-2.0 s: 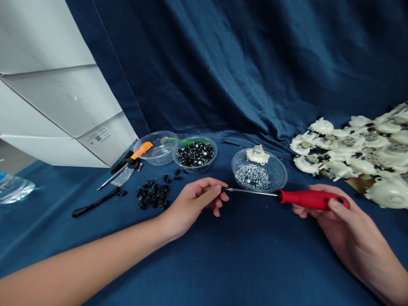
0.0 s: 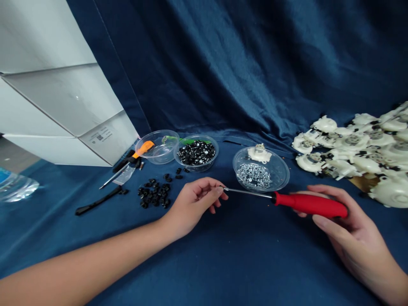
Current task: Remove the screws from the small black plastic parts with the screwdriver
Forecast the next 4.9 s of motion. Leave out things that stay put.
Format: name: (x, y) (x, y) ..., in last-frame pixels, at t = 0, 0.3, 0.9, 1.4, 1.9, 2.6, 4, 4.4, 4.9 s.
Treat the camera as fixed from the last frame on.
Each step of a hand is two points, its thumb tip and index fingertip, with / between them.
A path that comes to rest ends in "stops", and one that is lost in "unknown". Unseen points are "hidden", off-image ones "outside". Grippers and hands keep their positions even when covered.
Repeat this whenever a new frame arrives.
right hand: (315, 216)/(310, 191) (315, 211)/(309, 194) (317, 210)/(312, 193) (321, 206)/(310, 206) (322, 206)/(309, 211) (315, 207)/(306, 203) (317, 208)/(307, 202) (314, 206)/(310, 198) (318, 201)/(307, 201)

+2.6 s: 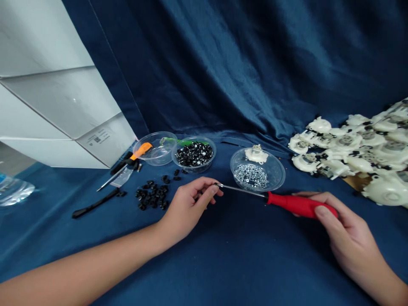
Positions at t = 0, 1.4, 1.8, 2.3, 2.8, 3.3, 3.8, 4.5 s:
small black plastic part: (217, 184) (215, 186) (216, 187) (218, 188) (217, 188) (219, 189) (221, 192) (221, 193)
left hand: (218, 188)/(223, 189) (216, 188)/(223, 187) (217, 189)/(223, 189) (218, 192)/(224, 190) (217, 191)/(224, 189) (218, 192)/(225, 190) (221, 194)/(226, 193) (223, 196)/(227, 195)
right hand: (310, 206)/(302, 203) (311, 207)/(302, 202) (308, 205)/(305, 197) (312, 200)/(302, 200) (313, 201)/(302, 208) (316, 203)/(305, 194) (320, 205)/(312, 192) (321, 201)/(309, 207)

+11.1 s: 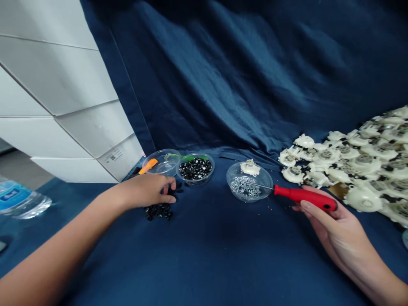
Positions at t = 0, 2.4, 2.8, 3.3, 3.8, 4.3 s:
left hand: (174, 201)/(172, 195) (180, 206)/(172, 209) (169, 189)/(168, 191) (229, 206)/(224, 209) (224, 211)/(228, 204) (221, 205)/(228, 200)
right hand: (303, 201)/(305, 187) (310, 196)/(300, 193) (310, 193)/(303, 191) (315, 197)/(290, 198) (311, 197)/(289, 200) (311, 197)/(290, 199)

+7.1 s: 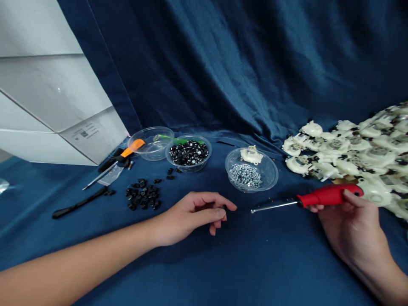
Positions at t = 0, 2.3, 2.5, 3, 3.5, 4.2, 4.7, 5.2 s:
red-handled screwdriver: (312, 199) (314, 233) (304, 207) (297, 205) (296, 205) (296, 209) stops
small black plastic part: hidden (225, 227) (227, 217) (227, 216) (228, 215) (225, 215) stops
small silver screw: (252, 211) (229, 228) (234, 216) (232, 215) (232, 215) (229, 214) stops
left hand: (228, 212)/(238, 212) (227, 233)/(233, 233) (236, 229)/(229, 216) (237, 228)/(230, 219) (236, 226)/(231, 218) (233, 224)/(229, 217) (230, 220)/(229, 214) (227, 217)/(228, 214)
right hand: (337, 190)/(329, 193) (355, 238)/(347, 208) (335, 200)/(320, 198) (324, 197)/(305, 201) (324, 196)/(302, 203) (322, 200)/(314, 212) (324, 202)/(310, 197) (327, 195)/(314, 203)

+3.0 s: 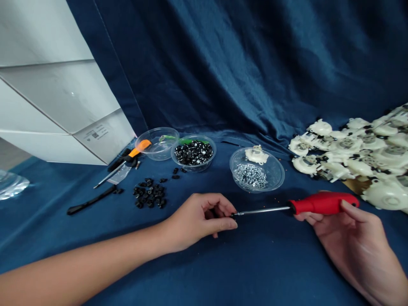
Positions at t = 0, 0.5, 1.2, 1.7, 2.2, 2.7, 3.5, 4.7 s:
red-handled screwdriver: (304, 206) (303, 206) (304, 210) (299, 208) (301, 211) (301, 213) hidden (296, 209)
small black plastic part: (232, 215) (232, 215) (229, 214) (229, 212) (229, 212) (229, 214) (228, 211) (226, 209)
small silver screw: (237, 214) (237, 215) (234, 213) (234, 211) (233, 211) (233, 214) hidden (231, 208)
left hand: (241, 227)/(235, 218) (240, 225)/(236, 218) (238, 224)/(233, 217) (235, 219)/(233, 214) (232, 217)/(233, 213) (232, 218)/(236, 213) (231, 216)/(236, 212) (228, 213)/(233, 209)
right hand: (334, 198)/(313, 202) (334, 197)/(310, 203) (331, 201)/(323, 214) (334, 203)/(318, 198) (337, 196)/(323, 204) (351, 195)/(322, 203) unknown

